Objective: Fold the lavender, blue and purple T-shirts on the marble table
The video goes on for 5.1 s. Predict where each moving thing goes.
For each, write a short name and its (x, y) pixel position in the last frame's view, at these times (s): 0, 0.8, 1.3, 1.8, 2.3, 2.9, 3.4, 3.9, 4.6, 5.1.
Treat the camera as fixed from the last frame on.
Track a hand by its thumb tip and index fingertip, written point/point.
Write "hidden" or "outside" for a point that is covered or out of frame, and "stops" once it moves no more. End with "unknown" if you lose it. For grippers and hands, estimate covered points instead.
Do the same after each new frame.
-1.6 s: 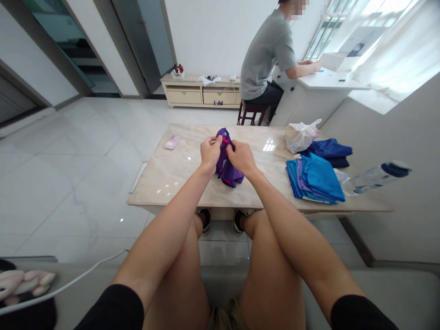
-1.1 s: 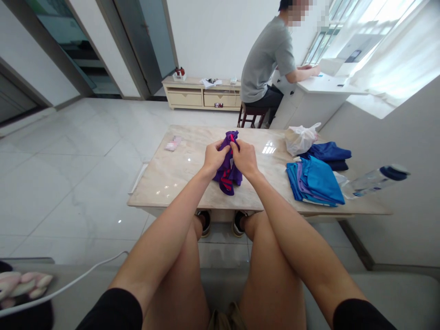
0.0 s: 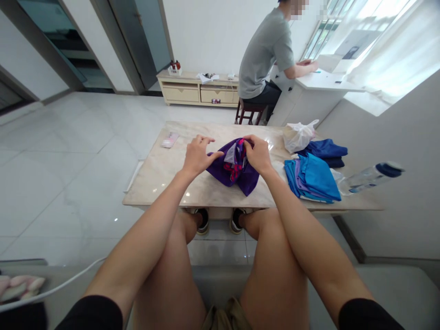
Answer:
purple T-shirt with pink striped sleeve: (234, 167) (221, 173) (221, 161) (228, 168) (219, 172) (217, 187) (237, 199) (213, 177) (228, 179) (227, 177)
left hand: (219, 153)/(214, 142) (225, 139)/(225, 147) (182, 136)/(184, 138) (233, 165)/(232, 156) (221, 145)/(213, 147) (208, 181)/(205, 182) (226, 193)/(222, 196) (184, 145)/(184, 147) (187, 149)/(186, 153) (182, 144)/(180, 152)
right hand: (244, 142)/(239, 142) (232, 142)/(235, 151) (266, 131)/(259, 138) (263, 127)/(253, 133) (262, 131)/(259, 145) (239, 179)/(233, 159) (258, 156)/(251, 146) (275, 140)/(267, 132) (295, 138)/(291, 130) (289, 144)/(283, 137)

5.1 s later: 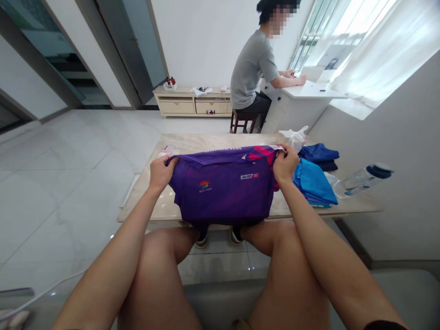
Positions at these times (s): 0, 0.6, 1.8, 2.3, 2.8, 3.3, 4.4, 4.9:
left hand: (177, 158)/(175, 165) (169, 155)/(169, 161) (176, 160)/(175, 165) (176, 161)/(175, 166) (175, 161)/(174, 166) (175, 161)/(174, 167) (175, 162)/(174, 167) (164, 177)/(169, 174)
right hand: (281, 152)/(275, 145) (284, 146)/(278, 143) (281, 148)/(276, 145) (281, 149)/(276, 146) (281, 149)/(275, 146) (281, 148)/(275, 146) (277, 152)/(275, 160) (286, 153)/(282, 158)

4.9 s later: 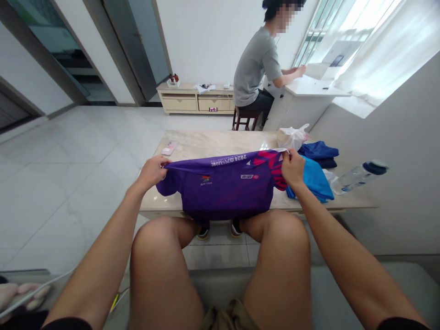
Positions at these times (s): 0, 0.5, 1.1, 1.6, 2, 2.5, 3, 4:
left hand: (169, 169)/(174, 167) (134, 160)/(140, 159) (118, 155)/(118, 166) (153, 160)/(154, 162) (175, 174)/(171, 174) (202, 187)/(198, 177) (203, 164)/(200, 158) (203, 152)/(200, 145)
right hand: (285, 148)/(281, 154) (318, 145)/(309, 149) (332, 138)/(319, 145) (283, 153)/(281, 159) (264, 170)/(266, 172) (237, 186)/(240, 177) (234, 164)/(237, 157) (233, 151)/(236, 145)

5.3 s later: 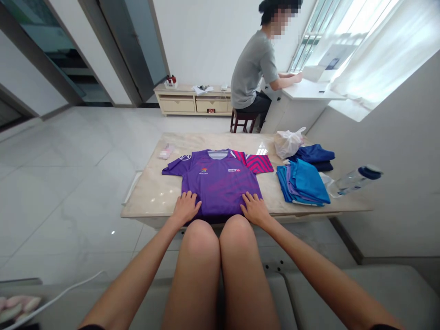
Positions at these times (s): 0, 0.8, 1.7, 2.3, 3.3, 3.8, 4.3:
purple T-shirt with pink striped sleeve: (220, 183) (218, 186) (219, 188) (219, 190) (217, 193) stops
left hand: (199, 200)/(196, 195) (196, 192)/(195, 182) (198, 184)/(197, 174) (197, 195)/(195, 184) (198, 177)/(197, 169) (168, 194)/(168, 189) (169, 195)/(170, 189)
right hand: (241, 203)/(242, 195) (242, 193)/(244, 183) (239, 187)/(242, 177) (239, 196)/(244, 185) (236, 175)/(238, 168) (266, 177)/(278, 175) (270, 178)/(274, 178)

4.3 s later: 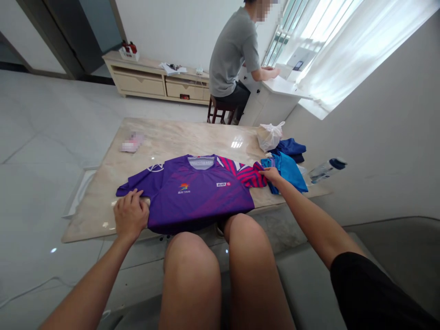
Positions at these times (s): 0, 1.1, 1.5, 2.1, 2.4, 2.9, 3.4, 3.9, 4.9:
left hand: (142, 201)/(142, 192) (142, 201)/(144, 191) (141, 203)/(143, 192) (136, 195)/(136, 193) (140, 180)/(126, 183) (141, 176)/(128, 179) (139, 188)/(132, 188) (127, 177)/(123, 180) (188, 182)/(188, 180)
right hand: (255, 171)/(259, 171) (231, 174)/(230, 167) (238, 179)/(239, 170) (247, 181)/(245, 176) stops

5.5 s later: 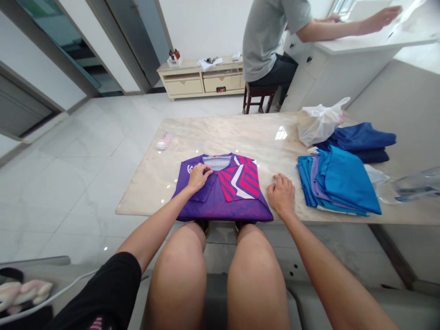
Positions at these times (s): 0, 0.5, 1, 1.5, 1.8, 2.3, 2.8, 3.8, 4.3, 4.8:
left hand: (210, 170)/(210, 170) (163, 189)/(162, 180) stops

